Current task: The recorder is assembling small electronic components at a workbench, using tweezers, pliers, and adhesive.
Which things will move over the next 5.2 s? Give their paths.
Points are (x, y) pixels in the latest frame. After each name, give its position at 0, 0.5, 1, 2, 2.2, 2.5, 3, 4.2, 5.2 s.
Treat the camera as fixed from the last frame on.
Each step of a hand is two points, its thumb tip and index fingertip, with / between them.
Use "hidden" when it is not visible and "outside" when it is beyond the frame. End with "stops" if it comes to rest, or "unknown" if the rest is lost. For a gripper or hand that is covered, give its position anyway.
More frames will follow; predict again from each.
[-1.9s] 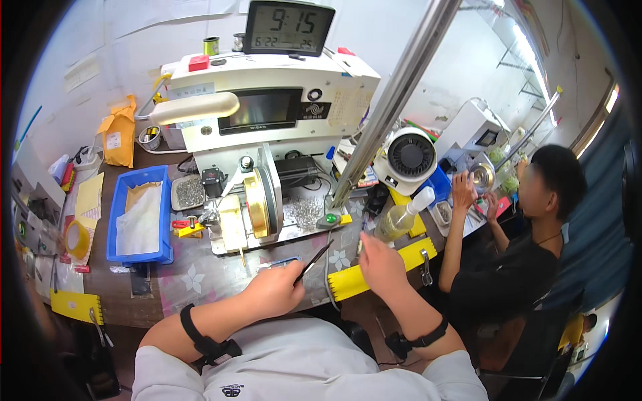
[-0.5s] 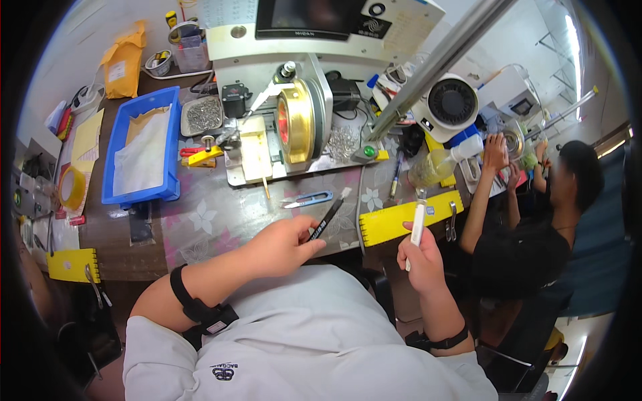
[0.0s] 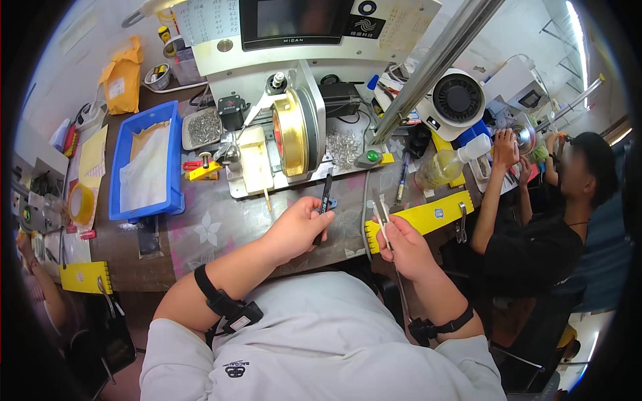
white-handled tweezers: (382, 219) (372, 208) (370, 193) (351, 192) (353, 187) (352, 187) (350, 186) (348, 190) (348, 184)
left hand: (334, 215)/(329, 215) (336, 206)/(334, 208) (333, 209)/(335, 209) (323, 207)/(327, 200) (322, 206)/(328, 199) (324, 202)/(333, 198) stops
right hand: (386, 224)/(373, 224) (376, 207)/(364, 218) (370, 200)/(366, 202) (355, 197)/(360, 195) (355, 193)/(362, 193) (355, 194)/(361, 192) (356, 194)/(362, 193) (352, 195)/(359, 201) (354, 189)/(361, 197)

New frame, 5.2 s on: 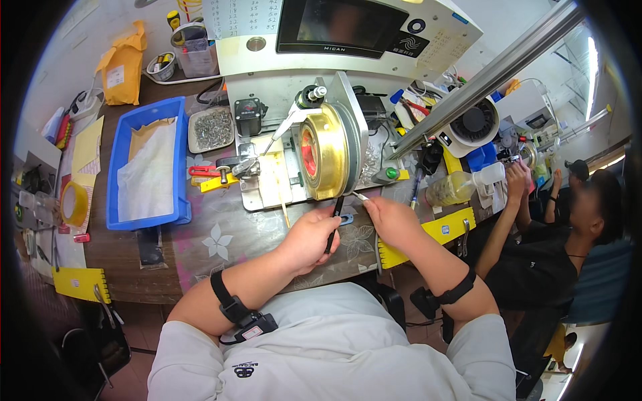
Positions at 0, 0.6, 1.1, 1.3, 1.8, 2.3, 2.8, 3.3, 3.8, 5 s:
white-handled tweezers: (361, 197) (363, 204) (361, 205) (365, 200) (362, 203) (363, 204) (365, 202) (378, 201) (364, 201) (363, 203)
left hand: (338, 219)/(348, 214) (340, 222)/(344, 214) (339, 223)/(345, 214) (341, 224)/(347, 216) (340, 227)/(348, 219) (342, 226)/(347, 217) (344, 227)/(350, 222) stops
right hand: (367, 204)/(372, 211) (364, 211)/(374, 214) (365, 212)/(373, 215) (368, 207)/(377, 212) (366, 210)/(371, 212) (365, 210)/(374, 214) (367, 208)/(373, 209) (378, 204)/(378, 198) (369, 207)/(368, 199) (366, 211)/(368, 201)

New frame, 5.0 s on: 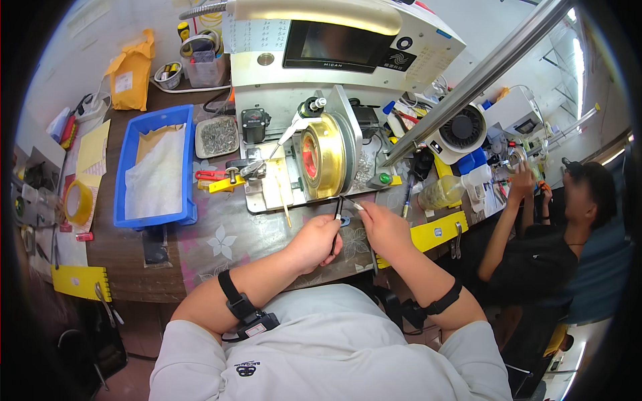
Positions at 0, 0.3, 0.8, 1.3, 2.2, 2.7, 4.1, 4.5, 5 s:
black tweezers: (338, 216) (339, 217) (344, 213) (339, 214) (338, 215) (354, 233) stops
white-handled tweezers: (358, 207) (357, 205) (355, 202) (356, 202) (358, 203) (405, 223) (410, 230) (399, 230) (406, 226)
left hand: (342, 220)/(348, 227) (343, 218)/(348, 230) (350, 217)/(352, 229) (342, 215)/(345, 226) (339, 219)/(345, 227) (340, 249)/(359, 243) (348, 256)/(356, 240) (349, 255)/(355, 237) (348, 252)/(352, 235)
right hand: (362, 214)/(363, 205) (360, 214)/(361, 200) (359, 211)/(362, 201) (361, 211)/(361, 201) (362, 210)/(362, 199) (402, 232)/(405, 215) (407, 237)/(413, 220) (399, 239)/(404, 224) (407, 231)/(411, 217)

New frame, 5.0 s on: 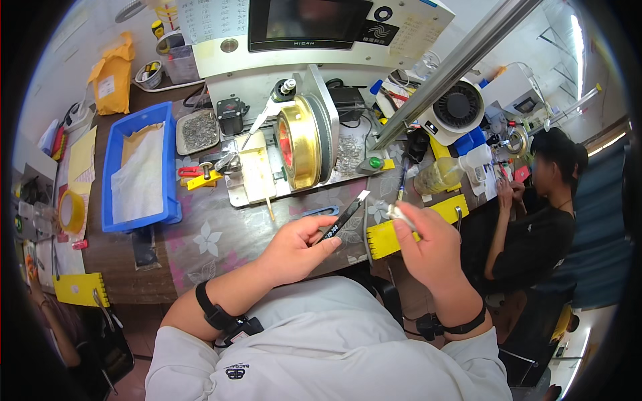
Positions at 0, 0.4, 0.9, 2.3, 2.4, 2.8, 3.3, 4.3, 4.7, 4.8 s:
black tweezers: (342, 220) (334, 210) (324, 200) (321, 204) (321, 203) (322, 202) (322, 201) (321, 210) stops
white-handled tweezers: (399, 216) (395, 205) (355, 189) (344, 192) stops
left hand: (338, 244)/(342, 226) (333, 230)/(336, 220) (330, 214)/(329, 209) (323, 218)/(324, 209) (323, 217)/(325, 208) (324, 214)/(329, 210) (326, 212)/(331, 214) stops
right hand: (401, 221)/(405, 205) (391, 207)/(395, 194) (362, 195)/(361, 186) (352, 197)/(351, 193) stops

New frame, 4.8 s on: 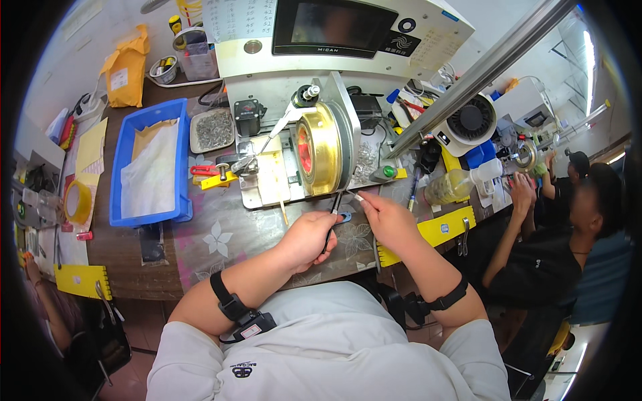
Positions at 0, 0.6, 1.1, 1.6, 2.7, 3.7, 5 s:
black tweezers: (334, 214) (340, 207) (370, 253) (369, 257) (352, 249) (373, 238) (400, 209)
white-handled tweezers: (359, 198) (370, 198) (355, 202) (394, 213) outside hidden hidden
left hand: (333, 216)/(343, 221) (340, 226)/(344, 234) (360, 271)/(368, 258) (353, 278)/(370, 262) (337, 277)/(354, 258) (354, 262)/(354, 280) (289, 269)/(288, 268)
right hand: (364, 206)/(361, 196) (373, 202)/(369, 193) (363, 209)/(361, 204) (395, 224)/(396, 216) (447, 2)/outside (363, 259)/(344, 257) (406, 205)/(410, 190)

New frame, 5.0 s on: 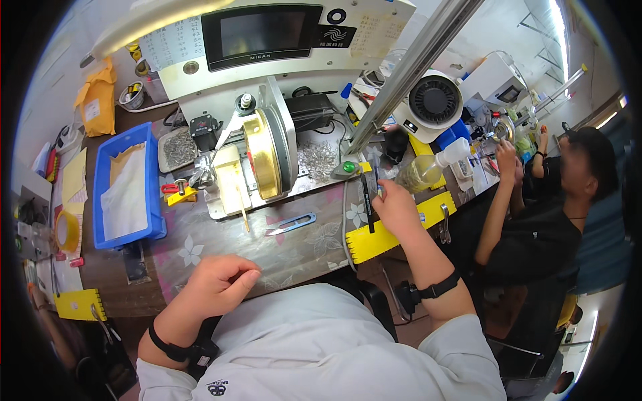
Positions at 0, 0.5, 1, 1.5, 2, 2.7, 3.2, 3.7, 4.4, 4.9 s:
small metal component: hidden hidden hidden hidden (286, 258) (302, 231) (279, 227) (254, 222) hidden hidden
left hand: (255, 275)/(256, 274) (256, 278)/(257, 278) (258, 276)/(259, 276) (260, 277)/(261, 276) (275, 271)/(276, 258) (290, 254)/(287, 239) (285, 266)/(286, 253) (247, 235)/(244, 228) (221, 174)/(213, 163) (205, 189)/(204, 184)
right hand: (378, 199)/(381, 183) (379, 184)/(382, 176) (333, 192)/(332, 185) (337, 189)/(336, 187) (300, 258)/(304, 252) (327, 221)/(330, 219) (297, 252)/(298, 244) (258, 230)/(260, 230) (276, 246)/(278, 243) (290, 246)/(290, 248)

